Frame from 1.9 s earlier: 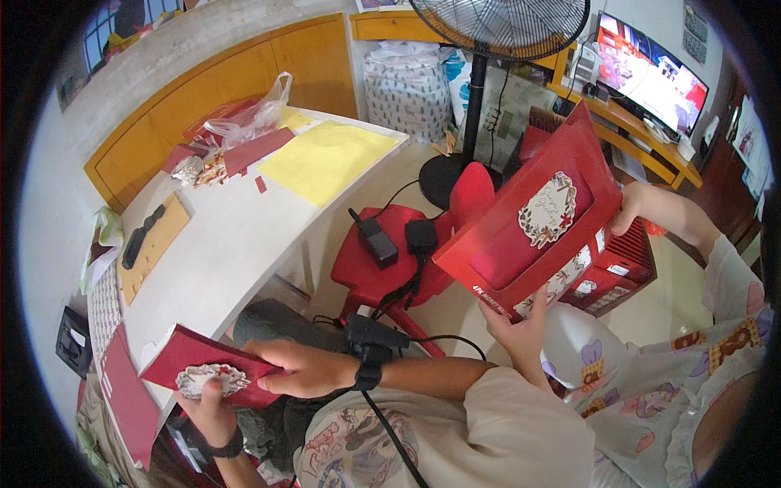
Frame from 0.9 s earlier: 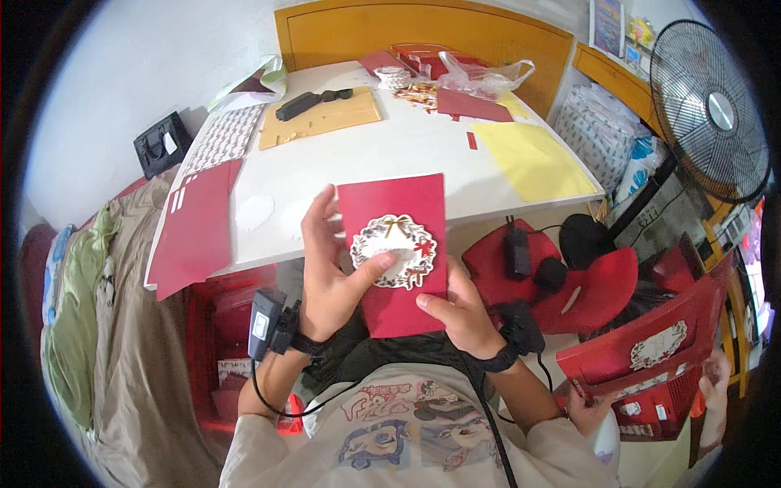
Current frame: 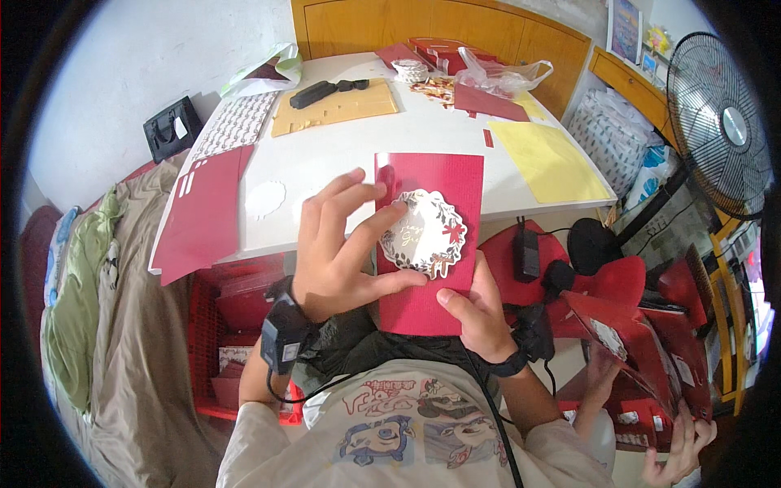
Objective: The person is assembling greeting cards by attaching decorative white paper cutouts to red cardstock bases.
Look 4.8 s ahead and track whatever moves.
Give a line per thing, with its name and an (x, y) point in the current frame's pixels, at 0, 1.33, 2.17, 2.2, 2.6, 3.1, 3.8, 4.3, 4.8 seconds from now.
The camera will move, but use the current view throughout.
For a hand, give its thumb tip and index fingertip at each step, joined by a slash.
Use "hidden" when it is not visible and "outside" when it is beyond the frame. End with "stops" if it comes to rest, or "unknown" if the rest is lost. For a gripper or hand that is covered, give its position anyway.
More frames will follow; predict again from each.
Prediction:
red folded card with white wreath decoration: (427, 242) (409, 237) (438, 222) (448, 218) (468, 157) (441, 158) stops
white wreath cutout with backing: hidden hidden hidden hidden hidden (328, 216) (391, 244) (404, 276) (406, 273)
left hand: (417, 285)/(402, 202) (417, 277)/(370, 193) (397, 278)/(351, 187) (394, 276)/(350, 188) (347, 228)/(325, 189) (327, 234)/(322, 216) (367, 248)/(366, 247) (402, 307)/(397, 249) (402, 316)/(403, 243)
right hand: (438, 293)/(439, 243) (433, 292)/(430, 243) (460, 265)/(470, 212) (471, 256)/(482, 205) (465, 168)/(472, 151) (449, 176)/(464, 151) (408, 243)/(405, 214) (416, 266)/(411, 222) (415, 281)/(415, 215)

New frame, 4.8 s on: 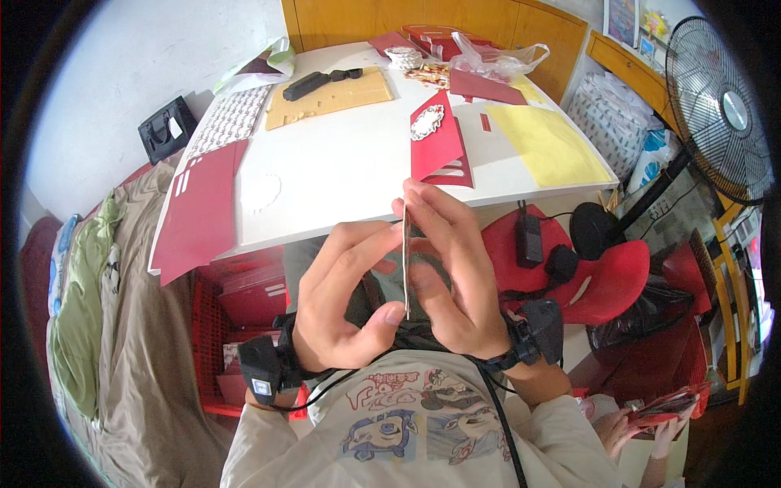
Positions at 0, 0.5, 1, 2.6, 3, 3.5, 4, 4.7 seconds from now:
left hand: (402, 304)/(400, 228) (396, 317)/(393, 233) (399, 319)/(394, 235) (418, 324)/(392, 222) (402, 311)/(399, 235) (402, 296)/(400, 226) stops
right hand: (414, 268)/(411, 198) (405, 304)/(412, 196) (406, 307)/(415, 196) (418, 306)/(412, 209) (407, 305)/(416, 201) (415, 295)/(429, 201) (408, 291)/(420, 197) (408, 294)/(423, 198)

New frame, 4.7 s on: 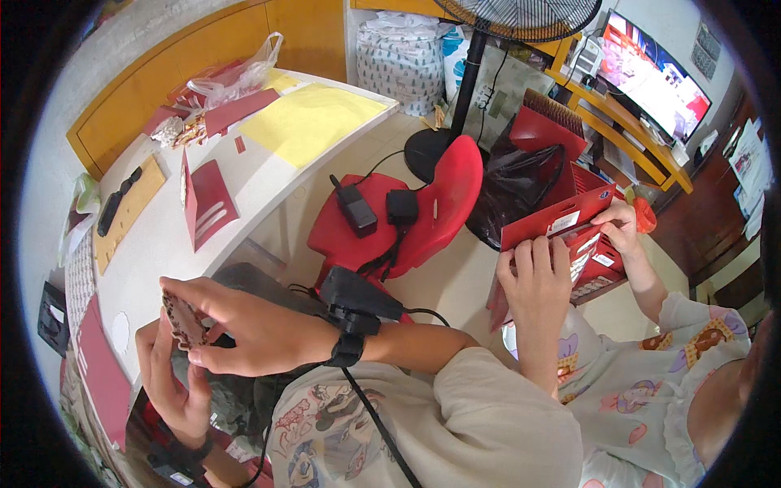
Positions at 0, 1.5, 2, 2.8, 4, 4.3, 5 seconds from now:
white wreath cutout with backing: (183, 321) (186, 321) (185, 322) (180, 320) (181, 314) (180, 311) (189, 268)
left hand: (198, 363)/(165, 311) (197, 360)/(170, 310) (197, 361)/(167, 313) (193, 360)/(163, 312) (197, 356)/(166, 310) (198, 351)/(161, 305) (197, 310)/(172, 267)
right hand: (201, 358)/(169, 276) (203, 360)/(174, 278) (203, 362)/(171, 278) (197, 357)/(165, 272) (195, 353)/(170, 270) (197, 352)/(167, 267) (198, 310)/(182, 224)

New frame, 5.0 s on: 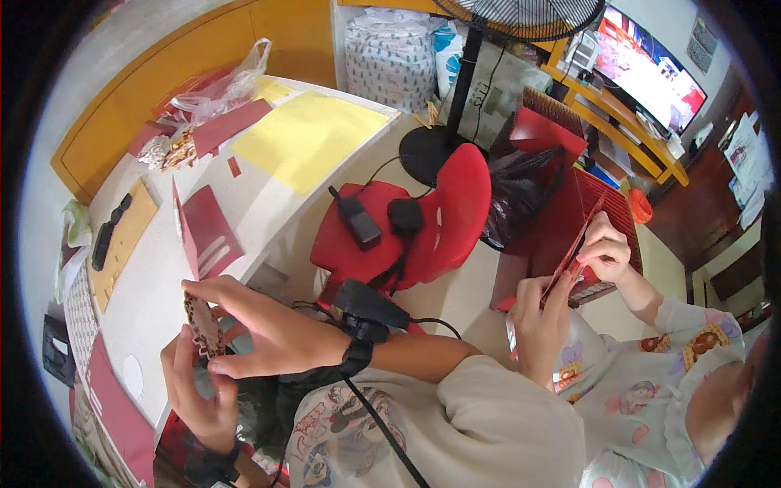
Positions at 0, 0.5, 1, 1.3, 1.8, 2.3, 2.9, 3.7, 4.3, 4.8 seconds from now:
white wreath cutout with backing: (204, 326) (203, 332) (220, 348) (222, 362) (204, 390) (228, 363) (222, 373) (214, 277) (158, 128) (163, 139)
left hand: (219, 366)/(184, 326) (211, 372)/(181, 333) (261, 389)/(185, 319) (252, 397)/(176, 333) (204, 405)/(147, 374) (240, 396)/(201, 358) (226, 412)/(200, 384) (234, 395)/(198, 373) (178, 352)/(137, 320) (183, 353)/(139, 322)
right hand: (222, 370)/(187, 280) (226, 374)/(189, 284) (247, 383)/(201, 304) (252, 392)/(203, 316) (269, 390)/(216, 339) (242, 402)/(216, 321) (245, 404)/(199, 333) (232, 272)/(217, 226) (163, 120)/(164, 111) (168, 128)/(169, 120)

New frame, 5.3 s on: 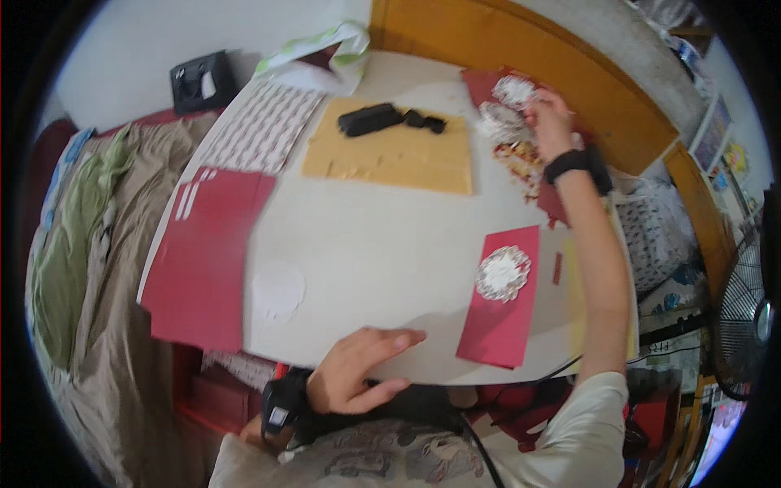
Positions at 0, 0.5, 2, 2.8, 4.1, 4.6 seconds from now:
white wreath cutout: (514, 91) (427, 298) (283, 282) stops
red cardstock sheet with white inside: (205, 259) (205, 259) (200, 260) (299, 383) (429, 474) outside
left hand: (400, 382)/(410, 334) (328, 365)/(303, 316) (240, 350)/(224, 318) unknown
right hand: (528, 100)/(534, 91) (476, 303)/(468, 257) (388, 370)/(377, 352) (344, 455)/outside outside outside

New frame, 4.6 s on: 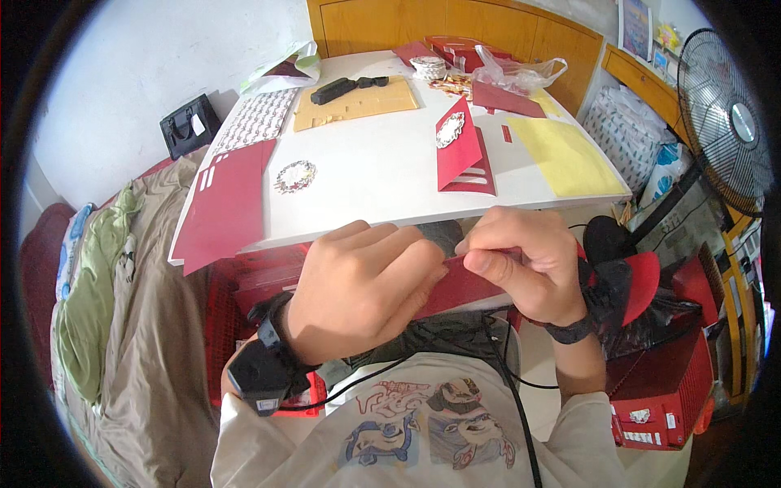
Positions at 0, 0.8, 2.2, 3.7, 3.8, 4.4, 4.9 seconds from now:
red cardstock sheet with white inside: (454, 283) (491, 273) (488, 283) (443, 211) (446, 212) (459, 209) (460, 213)
left hand: (431, 274)/(419, 264) (418, 304)/(359, 304) (382, 274)/(411, 237) (366, 263)/(339, 215) (365, 266)/(339, 216) (375, 279)/(355, 236) (376, 277)/(358, 236)
right hand: (472, 262)/(475, 253) (563, 215)/(554, 215) (597, 189)/(548, 191) (561, 255)/(558, 201) (555, 255)/(554, 200) (538, 260)/(556, 229) (552, 245)/(555, 217)

